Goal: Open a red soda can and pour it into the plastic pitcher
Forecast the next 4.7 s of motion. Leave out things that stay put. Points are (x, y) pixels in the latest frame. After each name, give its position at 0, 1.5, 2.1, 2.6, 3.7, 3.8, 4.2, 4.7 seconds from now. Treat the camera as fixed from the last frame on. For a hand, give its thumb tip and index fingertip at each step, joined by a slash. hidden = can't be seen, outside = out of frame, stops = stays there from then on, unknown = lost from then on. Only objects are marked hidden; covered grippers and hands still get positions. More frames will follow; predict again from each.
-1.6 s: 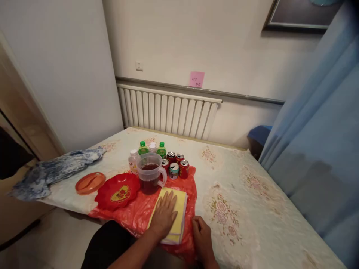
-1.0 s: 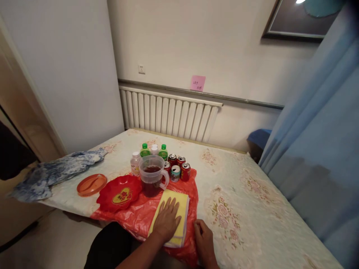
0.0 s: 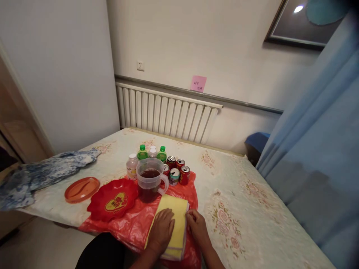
red soda can: (185, 175) (185, 175) (183, 175) (187, 182) (183, 255) (183, 256) (184, 260) (183, 261)
left hand: (173, 219)/(175, 214) (167, 208)/(170, 214) (168, 214)/(171, 220) (168, 212)/(171, 218) outside/(179, 231) outside/(180, 233) outside/(180, 236) outside/(179, 236)

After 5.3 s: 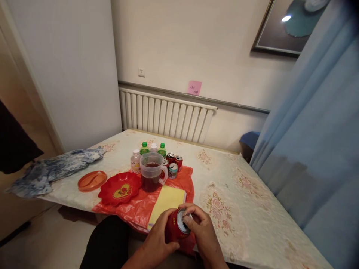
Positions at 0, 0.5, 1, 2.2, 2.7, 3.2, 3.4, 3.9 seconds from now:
left hand: (172, 244)/(177, 210) (172, 246)/(177, 211) (171, 247)/(176, 212) (169, 250)/(175, 214) stops

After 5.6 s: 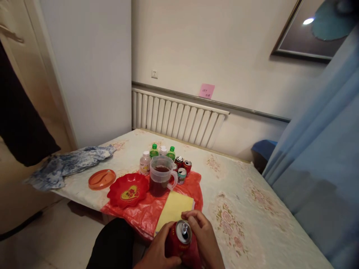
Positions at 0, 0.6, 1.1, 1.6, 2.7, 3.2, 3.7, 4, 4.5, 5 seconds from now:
red soda can: (179, 239) (163, 228) (155, 228) (154, 229) (167, 235) (170, 237) stops
clear plastic pitcher: (161, 176) (158, 174) (157, 174) (165, 170) (209, 241) (210, 249) (205, 248) (204, 247) stops
left hand: (173, 262)/(178, 224) (166, 249)/(163, 216) (153, 247)/(156, 215) (150, 250)/(153, 216) (166, 256)/(166, 220) (169, 257)/(169, 220) stops
right hand: (188, 216)/(185, 217) (174, 171)/(171, 179) (173, 170)/(173, 179) (184, 166)/(185, 175) (233, 212)/(249, 234) (230, 221)/(252, 238) (226, 221)/(248, 236) (226, 222)/(247, 236) (223, 223)/(246, 237) (222, 225)/(246, 236)

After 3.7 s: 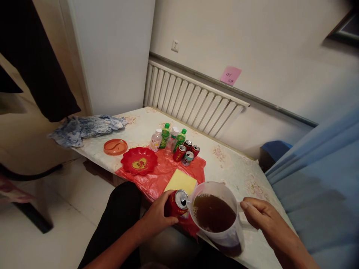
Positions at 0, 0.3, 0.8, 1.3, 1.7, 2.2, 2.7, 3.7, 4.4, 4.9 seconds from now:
right hand: (237, 201)/(256, 217) (237, 202)/(254, 217) (234, 202)/(254, 217) (233, 203)/(254, 216) (233, 204)/(254, 217) (232, 204)/(253, 217) stops

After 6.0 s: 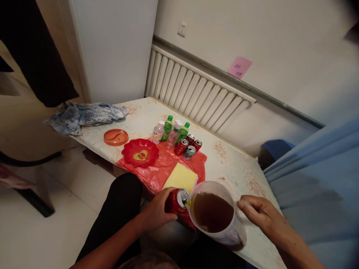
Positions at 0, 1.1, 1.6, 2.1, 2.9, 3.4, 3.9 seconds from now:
red soda can: (177, 202) (165, 193) (161, 188) (164, 184) (198, 192) (222, 185) (223, 167)
clear plastic pitcher: (217, 214) (190, 162) (175, 147) stops
left hand: (173, 216)/(179, 189) (160, 207)/(165, 182) (158, 201)/(161, 179) (162, 195)/(164, 175) (195, 201)/(198, 182) (182, 181)/(183, 174) (182, 182)/(183, 176)
right hand: (235, 202)/(254, 215) (212, 156)/(214, 167) (192, 146)/(191, 154) (192, 149)/(189, 150) (194, 200)/(198, 183) (222, 185)/(227, 180) (221, 165)/(226, 162)

